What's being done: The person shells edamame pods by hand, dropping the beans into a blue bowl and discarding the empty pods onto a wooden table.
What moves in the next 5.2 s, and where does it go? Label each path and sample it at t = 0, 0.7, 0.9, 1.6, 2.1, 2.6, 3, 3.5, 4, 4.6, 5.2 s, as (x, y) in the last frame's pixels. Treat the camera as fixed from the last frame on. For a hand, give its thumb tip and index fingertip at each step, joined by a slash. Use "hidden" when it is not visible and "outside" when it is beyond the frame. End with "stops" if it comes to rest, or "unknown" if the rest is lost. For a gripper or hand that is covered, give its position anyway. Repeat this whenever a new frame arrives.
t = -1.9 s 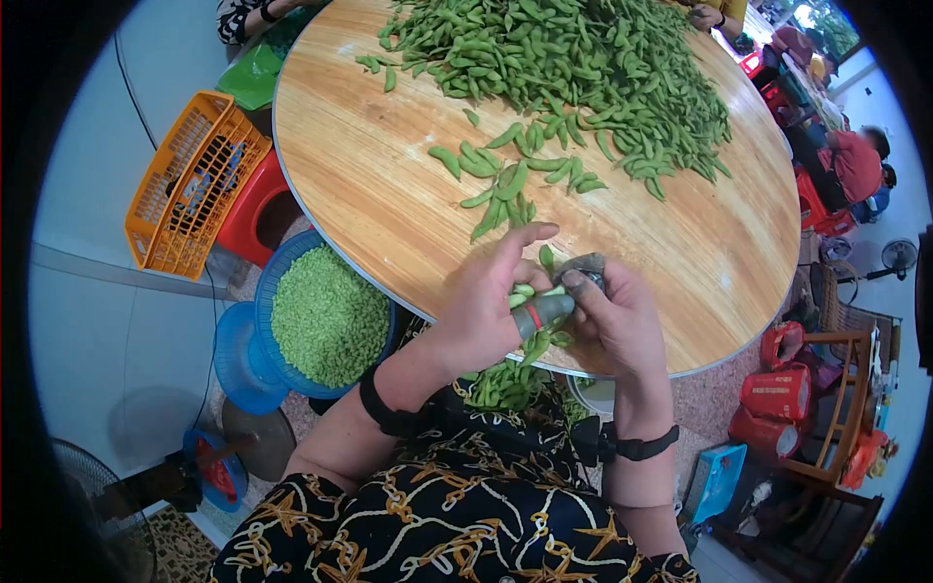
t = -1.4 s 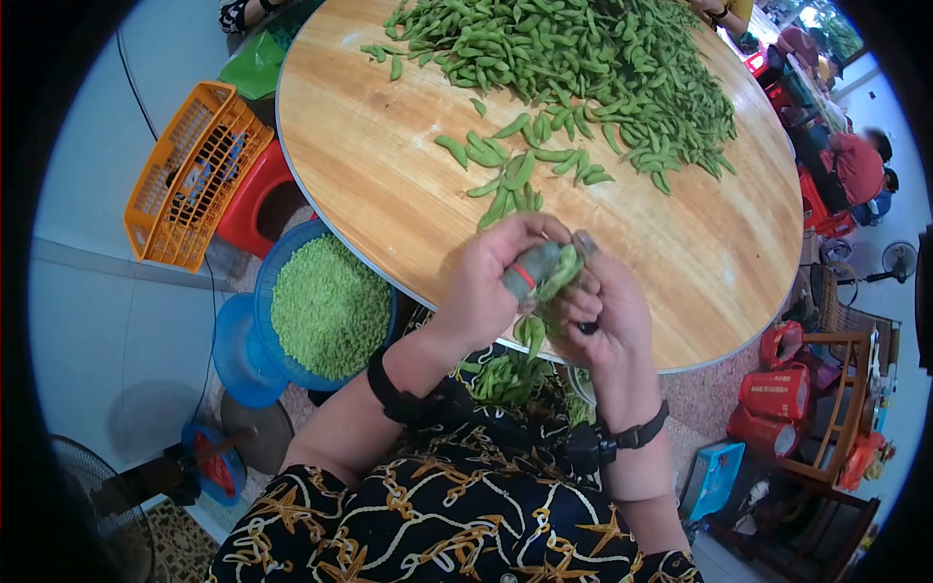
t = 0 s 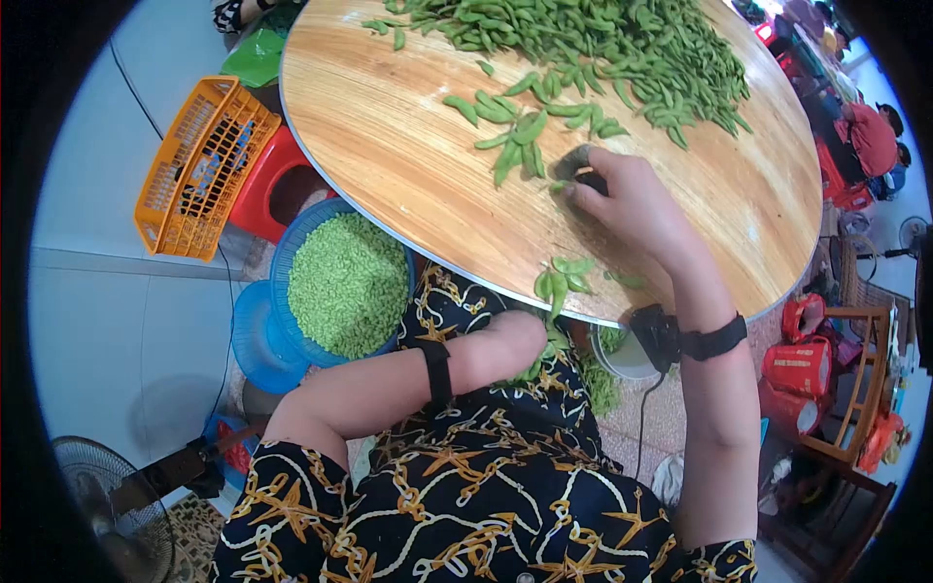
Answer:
small black-handled shelling blade: (588, 181) (544, 134) (572, 149) (693, 127) (664, 201) (654, 232) (620, 288) (609, 291) (588, 293) (562, 241) (582, 262)
bunch of green edamame pods: (531, 156) (532, 165) (554, 180) (574, 230) (574, 230) hidden hidden hidden hidden hidden hidden
green edamame pod: hidden hidden hidden hidden hidden (605, 230) (597, 231) (583, 221) (563, 231) (537, 225) (535, 215)
left hand: (519, 351)/(520, 347) (322, 269)/(319, 250) (440, 312)/(452, 300) (489, 187)/(495, 130) (572, 299)/(591, 270) (592, 245)/(602, 213) (591, 203)/(585, 204) (584, 224)/(575, 225) (565, 213)/(577, 217) (530, 197)/(528, 197) (560, 235)/(542, 217)
right hand: (570, 191)/(575, 173) (526, 139)/(531, 124) (550, 155)/(552, 142) (677, 126)/(686, 125) (635, 198)/(640, 169) (632, 236)/(652, 236) (617, 251)/(594, 278) (602, 252)/(589, 274) (577, 252)/(556, 258) (559, 230)/(557, 259) (555, 244)/(548, 258)

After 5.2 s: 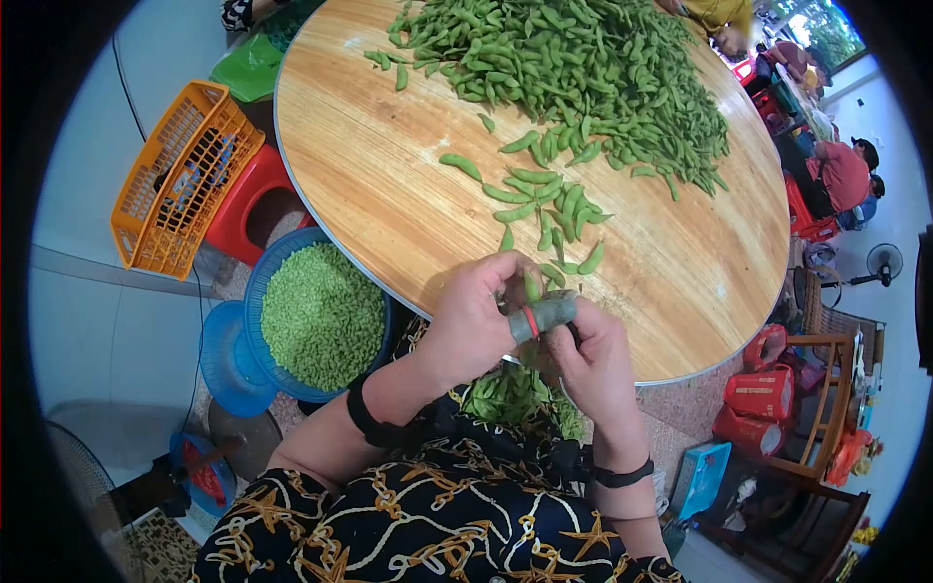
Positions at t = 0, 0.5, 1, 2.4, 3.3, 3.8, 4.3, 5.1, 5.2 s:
small black-handled shelling blade: (571, 334) (610, 331) (584, 374) (603, 311) (594, 369) (633, 298) (619, 317) (600, 381) (592, 375)
green edamame pod: hidden hidden (532, 355) (569, 294) (574, 316) (558, 302) hidden hidden hidden
green edamame pod: hidden hidden hidden hidden hidden hidden (593, 311) (575, 355) (574, 346)
handful of shelled green beans: hidden hidden hidden hidden hidden (543, 304) (547, 335) hidden hidden
left hand: (556, 312)/(539, 292) (512, 280)/(533, 268) (521, 389)/(535, 387) (558, 298)/(565, 279) (575, 336)/(572, 325) (537, 302)/(555, 292) (577, 359)/(601, 301) (578, 346)/(576, 345) (581, 348)/(579, 339)
right hand: (549, 318)/(541, 329) (586, 326)/(590, 314) (569, 376)/(579, 366) (578, 305)/(578, 299) (585, 336)/(577, 349) (621, 301)/(616, 286) (595, 324)/(584, 320) (591, 344)/(576, 363) (583, 342)/(566, 354)

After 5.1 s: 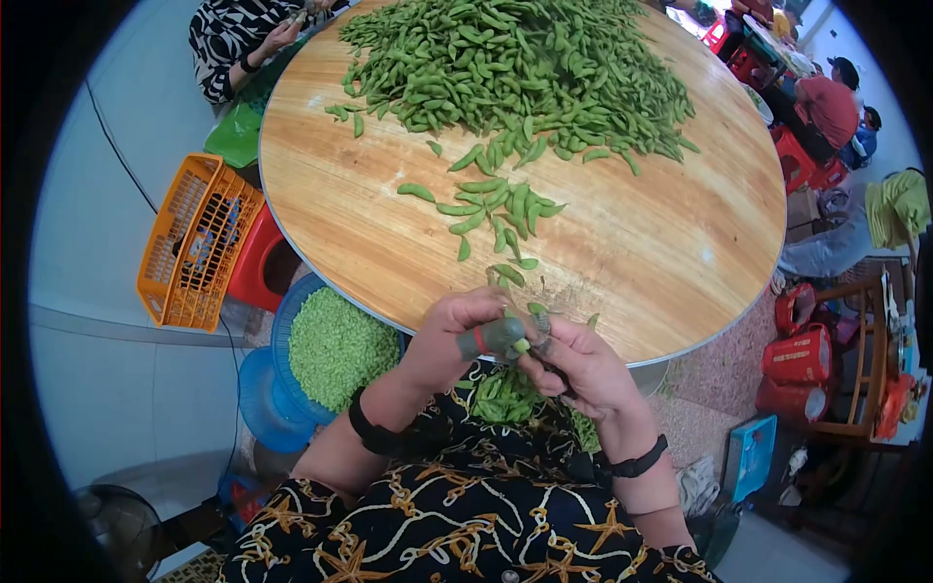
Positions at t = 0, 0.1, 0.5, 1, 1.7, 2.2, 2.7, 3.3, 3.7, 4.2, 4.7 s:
small black-handled shelling blade: (551, 364) (546, 360) (528, 332) (542, 306) (558, 274) (530, 328) (531, 345) (548, 316) (542, 313) stops
green edamame pod: (520, 343) (520, 333) (501, 292) (506, 296) hidden hidden hidden hidden hidden hidden hidden
green edamame pod: hidden hidden hidden hidden (517, 266) (470, 271) (491, 298) (511, 284) (511, 282) hidden hidden
left hand: (520, 333)/(521, 332) (523, 335)/(523, 326) (508, 305)/(506, 278) (493, 300)/(498, 271) (484, 294)/(494, 272) (484, 286)/(490, 264) (491, 290)/(499, 275) (517, 304)/(503, 278) (502, 306)/(507, 276) (489, 295)/(494, 279) (518, 319)/(513, 306)
right hand: (536, 330)/(523, 349) (532, 329)/(517, 343) (525, 311)/(514, 324) (525, 277)/(519, 284) (534, 274)/(537, 269) (523, 296)/(506, 315) (516, 307)/(504, 323) (529, 310)/(534, 315) (521, 312)/(516, 327) (522, 310)/(523, 317) (514, 330)/(513, 346)

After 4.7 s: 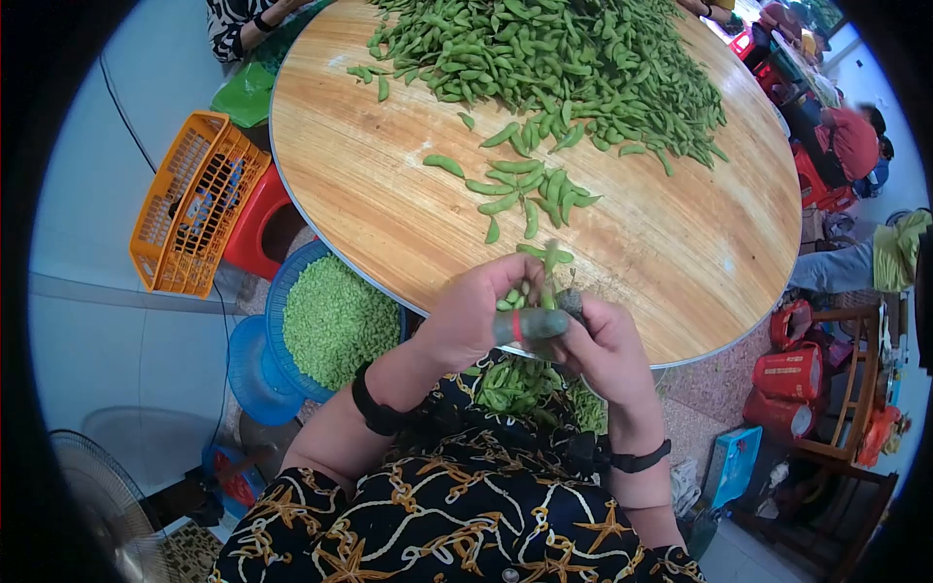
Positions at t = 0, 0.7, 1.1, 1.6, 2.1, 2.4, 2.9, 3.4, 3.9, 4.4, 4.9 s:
small black-handled shelling blade: (574, 315) (580, 308) (579, 299) (565, 336) (571, 312) (607, 295) (583, 310) (596, 299) (583, 302) (566, 333) (586, 317)
green edamame pod: (547, 296) (520, 331) hidden hidden hidden hidden hidden hidden hidden hidden hidden
green edamame pod: hidden (549, 301) (555, 275) (535, 280) (534, 289) (550, 286) hidden hidden hidden hidden hidden
green edamame pod: hidden hidden hidden hidden hidden hidden (546, 276) (546, 276) (553, 309) (536, 280) (548, 288)
handful of shelled green beans: (512, 300) hidden hidden (496, 288) (506, 295) (504, 286) (485, 282) (466, 278) (517, 287) (503, 290) (521, 294)
left hand: (555, 314)/(549, 300) (528, 320)/(528, 323) (544, 278)/(554, 270) (535, 289)/(532, 288) (546, 311)/(536, 284) (544, 296)/(536, 269) (523, 317)/(549, 288) (480, 244)/(495, 246) (545, 294)/(560, 276) (546, 293)/(533, 290) (562, 317)/(552, 295)
right hand: (549, 325)/(545, 341) (560, 313)/(553, 293) (564, 291)/(554, 302) (561, 302)/(547, 326) (554, 308)/(549, 327) (582, 286)/(576, 283) (558, 301)/(573, 304) (571, 296)/(581, 290) (568, 298)/(560, 312) (563, 309)/(551, 328) (567, 313)/(561, 324)

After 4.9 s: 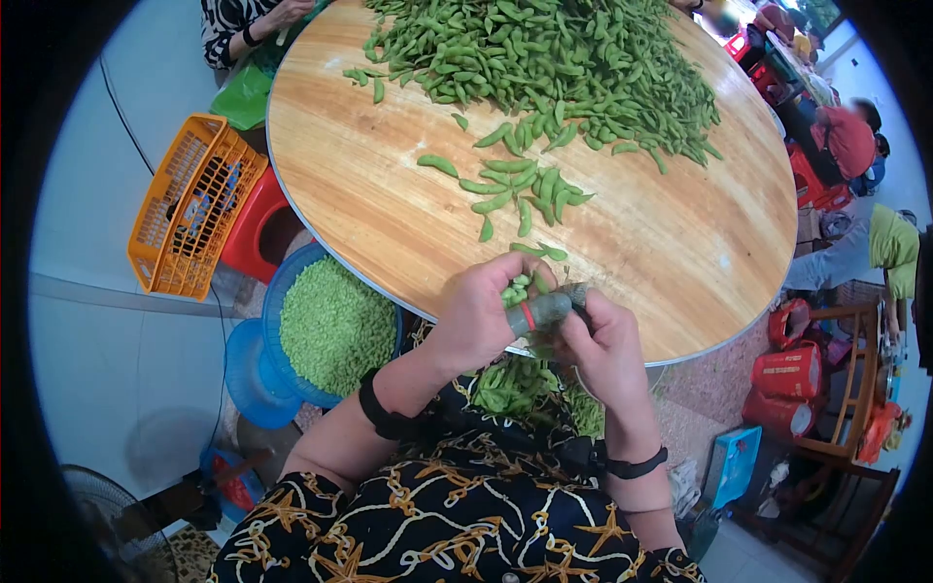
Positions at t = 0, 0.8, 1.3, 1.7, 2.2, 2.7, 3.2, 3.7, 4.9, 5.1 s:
small black-handled shelling blade: (580, 313) (584, 301) (575, 308) (574, 316) (560, 328) (563, 311) (565, 294) (567, 278) (556, 325) (555, 331)
left hand: (556, 313)/(546, 291) (543, 317)/(558, 288) (527, 305)/(524, 295) (517, 308)/(528, 290) (519, 313)/(530, 290) (288, 284)/(289, 268) (475, 352)/(491, 315) (527, 307)/(555, 270) (521, 281)/(519, 272) (514, 279)/(512, 277)
right hand: (561, 309)/(555, 321) (560, 296)/(556, 302) (547, 306)/(545, 304) (544, 320)/(541, 320) (528, 327)/(533, 320) (535, 267)/(544, 253) (494, 324)/(485, 324) (547, 279)/(536, 291) (553, 287)/(531, 311) (550, 295)/(536, 319)

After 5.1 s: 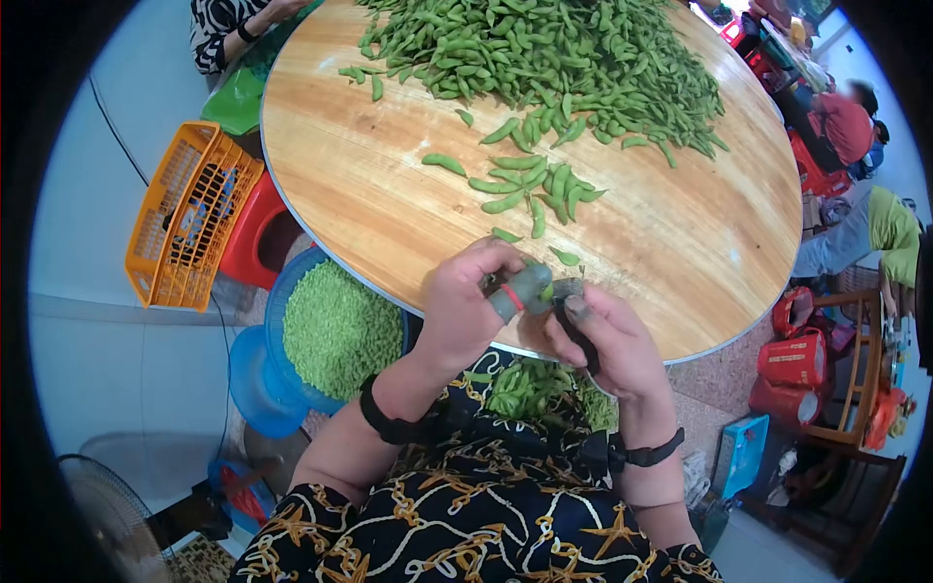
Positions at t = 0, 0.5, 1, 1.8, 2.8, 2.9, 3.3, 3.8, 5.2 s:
small black-handled shelling blade: (577, 335) (592, 292) (604, 254) (578, 326) (610, 311) (611, 318) (609, 330) (582, 324) (600, 354)
green edamame pod: (547, 291) (582, 303) (548, 337) hidden hidden hidden hidden hidden hidden
green edamame pod: hidden hidden hidden (540, 256) (573, 290) (573, 295) (547, 290) (542, 276) hidden
left hand: (531, 282)/(529, 280) (583, 322)/(571, 311) (523, 343)/(557, 316) (547, 271)/(547, 260) (563, 300)/(567, 276) (561, 301)/(568, 281) (552, 308)/(561, 298) (538, 305)/(572, 294) (559, 304)/(554, 288)
right hand: (571, 298)/(557, 323) (589, 322)/(562, 313) (579, 248)/(586, 246) (566, 296)/(554, 305) (591, 312)/(584, 327) (590, 312)/(591, 326) (573, 340)/(572, 334) (557, 331)/(556, 307) (595, 322)/(581, 347)

